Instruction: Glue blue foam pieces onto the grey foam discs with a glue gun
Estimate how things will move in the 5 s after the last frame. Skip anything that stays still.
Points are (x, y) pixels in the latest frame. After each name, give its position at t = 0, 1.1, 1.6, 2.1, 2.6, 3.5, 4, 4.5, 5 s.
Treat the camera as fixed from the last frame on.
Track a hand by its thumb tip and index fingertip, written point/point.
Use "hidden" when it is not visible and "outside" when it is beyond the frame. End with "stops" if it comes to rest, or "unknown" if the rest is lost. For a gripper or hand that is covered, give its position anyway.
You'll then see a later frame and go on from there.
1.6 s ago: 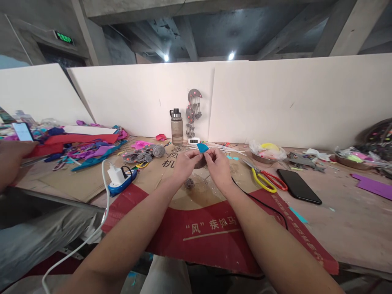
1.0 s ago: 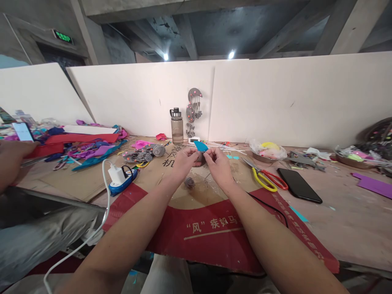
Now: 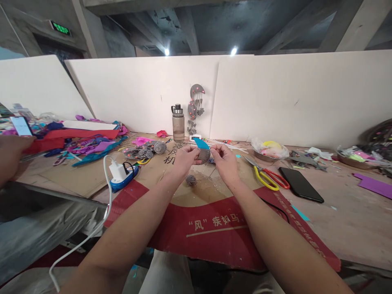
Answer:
blue and grey foam crescent: (203, 149) (205, 149) (200, 146) (190, 142) (177, 137) (171, 137) (166, 135) (166, 134) (164, 125)
small grey foam disc on a string: (191, 180) (191, 180) (191, 180) (191, 180) (201, 172) (223, 156) (201, 163) stops
left hand: (201, 150)/(200, 152) (203, 150)/(202, 150) (199, 146)/(197, 151) (190, 142)/(187, 147) (177, 140)/(177, 141) (170, 140)/(170, 143) (167, 139)/(167, 142) (166, 137)/(167, 139) (161, 128)/(163, 129)
right hand: (213, 150)/(211, 150) (210, 149)/(211, 154) (208, 152)/(206, 150) (206, 156)/(203, 161) unknown

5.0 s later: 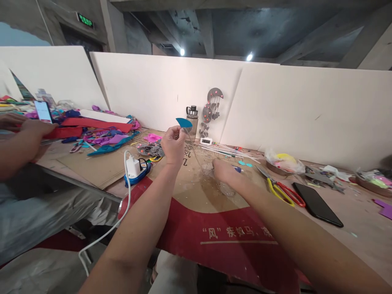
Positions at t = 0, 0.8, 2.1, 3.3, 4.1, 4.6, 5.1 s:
blue and grey foam crescent: (185, 127) (189, 133) (196, 136) (196, 136) (196, 140) (201, 145) (204, 151)
small grey foam disc on a string: (217, 172) (217, 172) (218, 179) (208, 172) (201, 168) (202, 168) (201, 172)
left hand: (182, 129)/(183, 130) (188, 136)/(189, 136) (195, 137)/(195, 139) (195, 137)/(195, 140) (196, 141)/(196, 144) (200, 146)/(200, 148) (202, 154)/(203, 155)
right hand: (214, 171)/(211, 169) (221, 174)/(219, 173) (221, 179)/(219, 177) (211, 172)/(210, 168) (211, 172)/(205, 167) (209, 171)/(206, 171) (206, 172)/(204, 172)

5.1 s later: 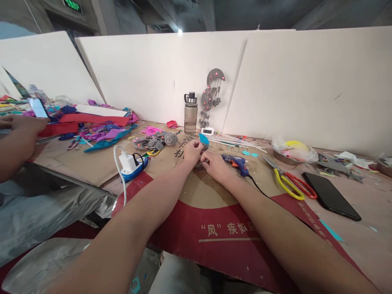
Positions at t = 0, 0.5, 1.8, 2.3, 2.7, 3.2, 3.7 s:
blue and grey foam crescent: (204, 142) (199, 136) (207, 127) (207, 131) stops
dark blue glue gun: (237, 163) (237, 163) (232, 160) (235, 152) (238, 141) (233, 143) (234, 143)
small grey foam disc on a string: (200, 165) (202, 162) (189, 170) (190, 169) hidden hidden hidden
left hand: (202, 145)/(203, 146) (197, 135)/(197, 138) (207, 126)/(205, 130) (206, 129)/(204, 134) (207, 131)/(203, 138) (210, 133)/(206, 137) (210, 133)/(207, 136)
right hand: (206, 164)/(203, 165) (211, 161)/(207, 158) (235, 167)/(241, 171) unknown

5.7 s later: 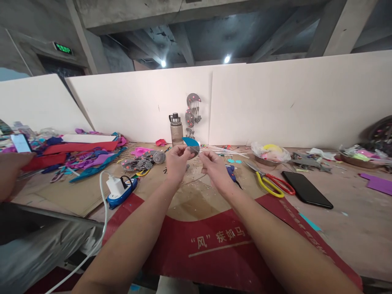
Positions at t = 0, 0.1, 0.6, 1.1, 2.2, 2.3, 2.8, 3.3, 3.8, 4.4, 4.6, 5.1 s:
blue and grey foam crescent: (192, 146) (194, 148) (199, 150) (199, 151) (203, 150) (203, 150) (202, 152) (206, 149) (206, 150) (191, 148) (187, 147) (183, 146)
left hand: (191, 148)/(190, 149) (192, 147)/(191, 150) (199, 149)/(196, 153) (199, 150)/(196, 155) (202, 153)/(199, 152) (202, 154)/(199, 152) (203, 154)/(200, 154) (205, 156)/(205, 155) (206, 154)/(205, 155) (187, 147)/(186, 149) (183, 147)/(184, 148) (178, 147)/(181, 147)
right hand: (200, 154)/(202, 160) (204, 154)/(204, 159) (210, 151)/(207, 151) (209, 150)/(206, 153) (210, 151)/(214, 155) (210, 152)/(215, 155) (205, 155)/(208, 157) (206, 153)/(206, 157) (205, 153)/(205, 158) (204, 156)/(208, 159) (207, 156)/(209, 160) (209, 154)/(211, 162)

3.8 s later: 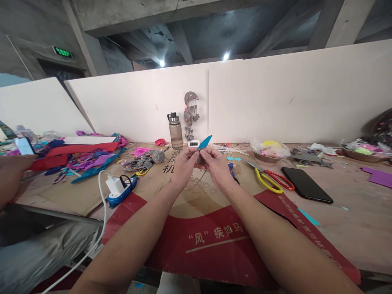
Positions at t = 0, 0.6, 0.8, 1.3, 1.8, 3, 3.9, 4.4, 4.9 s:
blue and grey foam crescent: (203, 148) (189, 146) (185, 145) (181, 144) (181, 143) (182, 148) (178, 146) (183, 147) (191, 148)
dark blue glue gun: (231, 168) (231, 168) (231, 168) (231, 168) (231, 168) (231, 168) (219, 167) (218, 135) (212, 151)
left hand: (202, 151)/(202, 153) (184, 145)/(183, 147) (180, 145)/(181, 146) (176, 146)/(178, 145) (176, 144)/(176, 146) (179, 149)/(176, 153) (175, 147)/(174, 151) (181, 148)/(179, 152) (189, 148)/(187, 152)
right hand: (201, 151)/(202, 156) (201, 153)/(205, 157) (204, 153)/(206, 157) (206, 152)/(208, 159) (197, 156)/(204, 166) (192, 169)/(197, 175) (224, 173)/(226, 173) (218, 154)/(217, 148) (214, 164)/(212, 157)

